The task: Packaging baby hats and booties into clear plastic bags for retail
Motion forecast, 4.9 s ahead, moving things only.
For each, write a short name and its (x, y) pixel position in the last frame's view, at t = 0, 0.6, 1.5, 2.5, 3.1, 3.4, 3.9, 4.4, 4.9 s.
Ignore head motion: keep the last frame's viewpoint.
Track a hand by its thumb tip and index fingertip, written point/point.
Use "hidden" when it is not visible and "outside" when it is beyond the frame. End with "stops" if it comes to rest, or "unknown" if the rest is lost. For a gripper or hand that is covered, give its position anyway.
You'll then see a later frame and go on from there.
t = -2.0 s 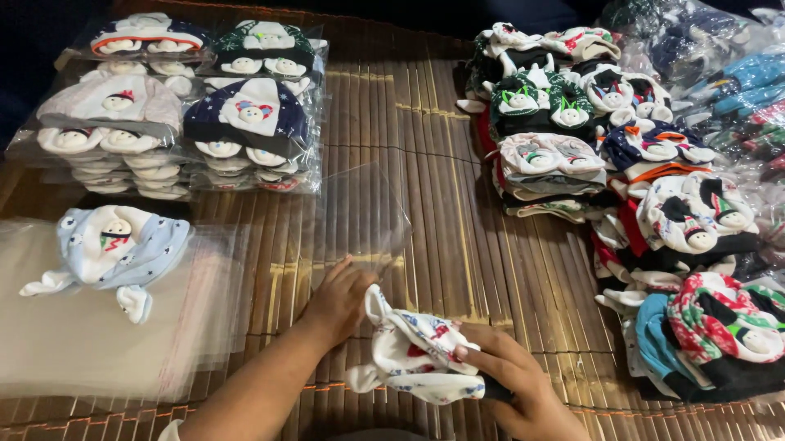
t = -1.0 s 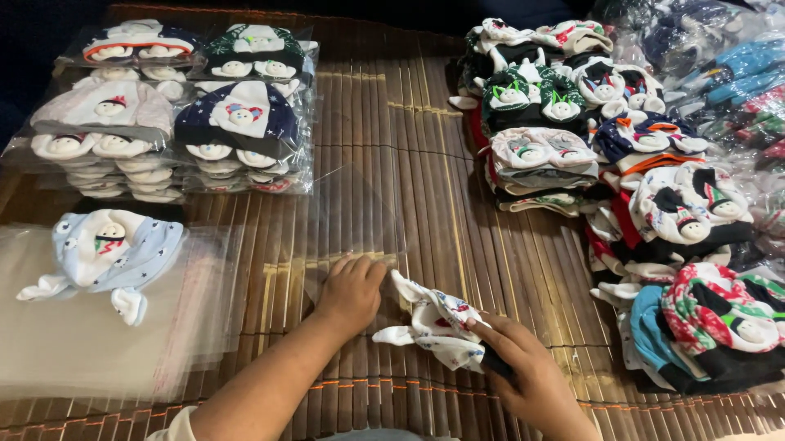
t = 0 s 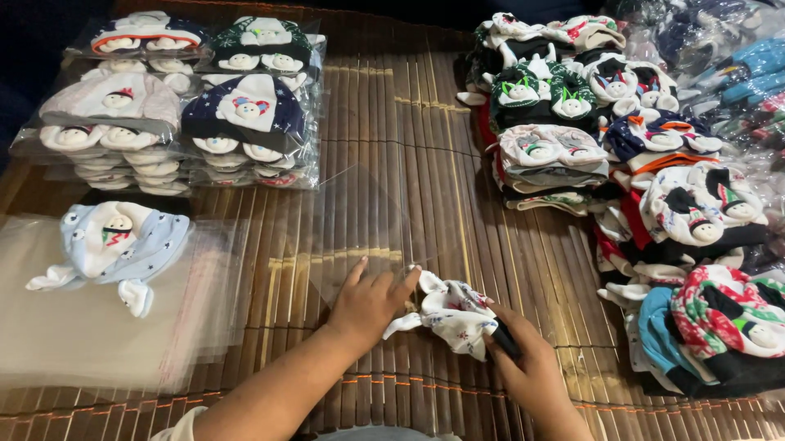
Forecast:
white patterned baby hat and booties set: (456, 315) (452, 306) (430, 308) (444, 314) (435, 294) (429, 289) (425, 265) stops
clear plastic bag: (359, 239) (349, 243) (347, 246) (384, 251) (383, 257) (387, 256) (400, 248) stops
left hand: (404, 301)/(416, 267) (397, 289)/(400, 275) (386, 288)/(388, 269) (436, 298)/(439, 264) (447, 306)/(450, 274) (443, 307)/(447, 276) (463, 325)/(467, 288) (446, 310)/(450, 276) (448, 318)/(459, 290)
right hand: (488, 343)/(487, 309) (481, 331)/(487, 300) (446, 343)/(458, 309) (453, 367)/(457, 325) (445, 346)/(465, 307) (462, 368)/(462, 311) (447, 330)/(462, 299) (434, 334)/(444, 295) (428, 350)/(432, 310)

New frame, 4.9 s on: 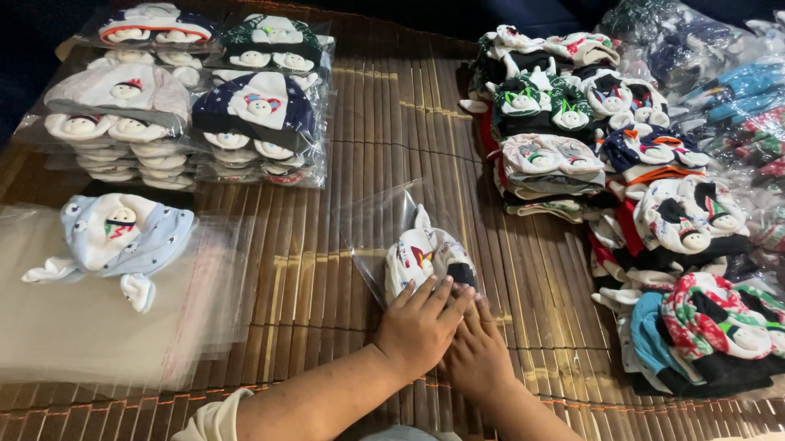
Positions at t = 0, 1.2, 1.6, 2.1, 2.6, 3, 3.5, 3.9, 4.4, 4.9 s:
white patterned baby hat and booties set: (428, 262) (411, 243) (409, 225) (408, 219) (403, 209) (404, 207) (403, 209) (404, 208) (406, 214) (424, 227)
clear plastic bag: (412, 251) (405, 239) (406, 233) (408, 233) (404, 231) (404, 229) (406, 233) (406, 232) (407, 240) (420, 258)
left hand: (456, 316)/(467, 288) (449, 311)/(463, 287) (447, 303)/(461, 280) (435, 300)/(445, 269) (437, 302)/(447, 272) (434, 303)/(447, 273) (401, 285)/(394, 243) (362, 217)/(355, 217) (359, 220)/(352, 220) (405, 219)/(404, 189)
right hand: (433, 348)/(438, 308) (403, 299)/(394, 270) (397, 272)/(385, 246) (392, 262)/(386, 239) (374, 254)/(378, 221) (375, 253)/(378, 222) (412, 361)/(394, 319) (471, 233)/(466, 233) (463, 243)/(464, 248) (448, 219)/(453, 208)

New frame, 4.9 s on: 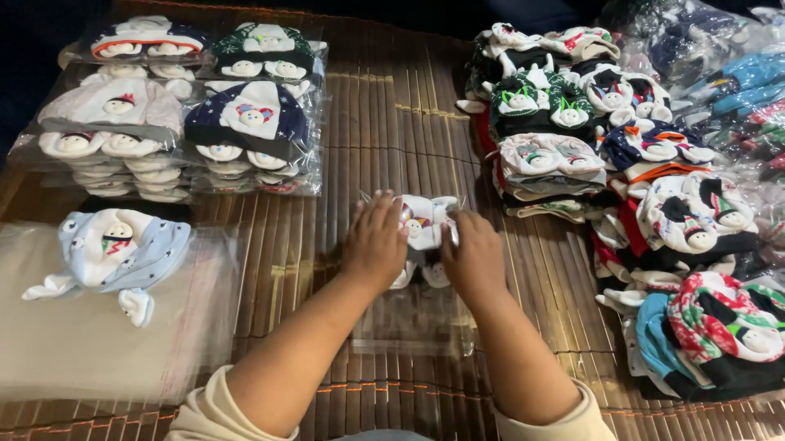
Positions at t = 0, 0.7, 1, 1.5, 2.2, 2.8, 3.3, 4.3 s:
white patterned baby hat and booties set: (421, 235) (412, 241) (412, 241) (412, 241) (412, 241) (412, 241) (411, 243) (413, 250)
left hand: (400, 228)/(399, 198) (406, 246)/(407, 205) (406, 245)/(407, 207) (407, 240)/(412, 207) (394, 303)/(397, 246) (393, 300)/(398, 244) (354, 282)/(346, 284) (358, 297)/(356, 294)
right hand: (443, 227)/(449, 216) (413, 238)/(423, 206) (411, 236)/(421, 206) (413, 241)/(422, 209) (437, 303)/(441, 257) (443, 301)/(445, 255) (470, 292)/(476, 288) (466, 304)/(465, 301)

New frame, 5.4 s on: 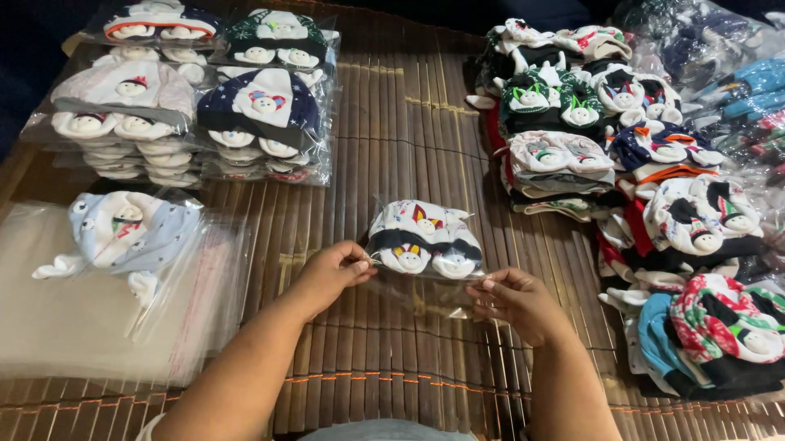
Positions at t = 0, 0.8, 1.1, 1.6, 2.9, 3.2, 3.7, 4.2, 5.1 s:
clear plastic bag: (423, 255) (431, 234) (429, 236) (429, 236) (425, 244) stops
left hand: (364, 264)/(369, 261) (371, 268)/(373, 268) (368, 271)/(367, 264) (374, 256)/(368, 256) (371, 223)/(366, 230) (370, 214)/(367, 221) (373, 201)/(364, 201) (431, 231)/(426, 196) (429, 232)/(422, 201)
right hand: (487, 284)/(485, 281) (482, 289)/(483, 285) (478, 297)/(479, 289) (481, 278)/(484, 279) (478, 234)/(481, 240) (478, 228)/(482, 234) (482, 222)/(484, 226) (436, 234)/(441, 204) (431, 234)/(435, 206)

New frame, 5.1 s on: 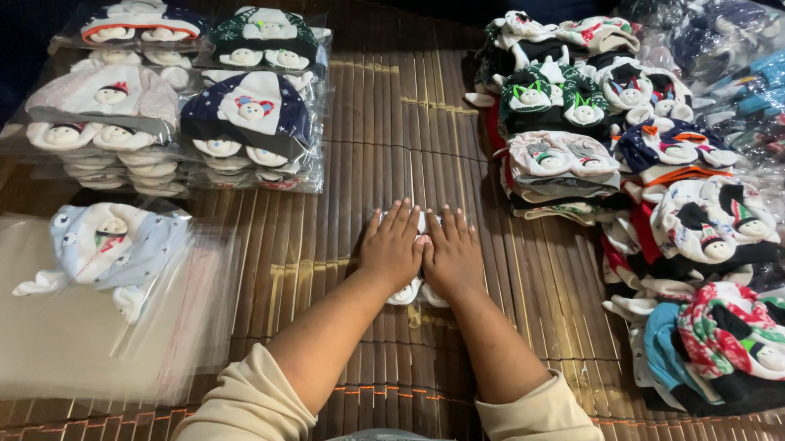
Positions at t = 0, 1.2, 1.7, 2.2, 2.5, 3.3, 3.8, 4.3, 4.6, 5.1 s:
white patterned baby hat and booties set: (421, 255) (421, 255) (421, 255) (421, 255) (421, 255) (412, 277) (416, 268) (421, 271) (432, 255) (405, 221)
clear plastic bag: (421, 255) (421, 255) (421, 255) (421, 255) (421, 255) (412, 277) (419, 268) (422, 271) (432, 255) (405, 221)
left hand: (424, 241)/(417, 208) (421, 240)/(417, 211) (422, 238)/(416, 205) (416, 232)/(407, 202) (414, 234)/(403, 204) (363, 271)/(354, 279) (371, 268)/(371, 273) (398, 264)/(386, 246) (397, 253)/(391, 235) (357, 223)/(353, 201)
right hand: (426, 243)/(430, 213) (425, 242)/(429, 215) (430, 233)/(433, 210) (431, 238)/(434, 211) (430, 238)/(433, 211) (400, 346)/(398, 264) (414, 325)/(415, 265) (431, 317)/(436, 272) (486, 269)/(492, 259) (469, 224)/(449, 237)

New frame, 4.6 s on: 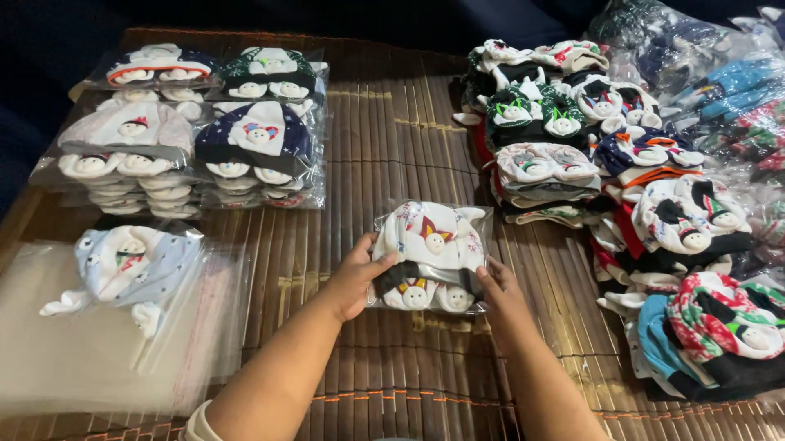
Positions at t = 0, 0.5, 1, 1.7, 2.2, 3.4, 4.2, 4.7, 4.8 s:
white patterned baby hat and booties set: (430, 257) (403, 226) (383, 209) (376, 122) (369, 107) (360, 105) stops
clear plastic bag: (430, 257) (403, 226) (383, 209) (376, 122) (369, 107) (360, 105) stops
left hand: (397, 255)/(390, 239) (358, 228)/(353, 209) (344, 216)/(331, 202) (360, 236)/(345, 202) (359, 236)/(345, 204) (357, 237)/(345, 209) (396, 226)/(382, 210) (507, 160)/(501, 173) (510, 159)/(500, 170)
right hand: (481, 265)/(487, 258) (461, 222)/(445, 239) (424, 206)/(427, 196) (406, 115)/(404, 109) (399, 101)/(395, 95) (363, 136)/(371, 120) (596, 178)/(598, 176) (587, 163)/(595, 168) (586, 164)/(591, 168)

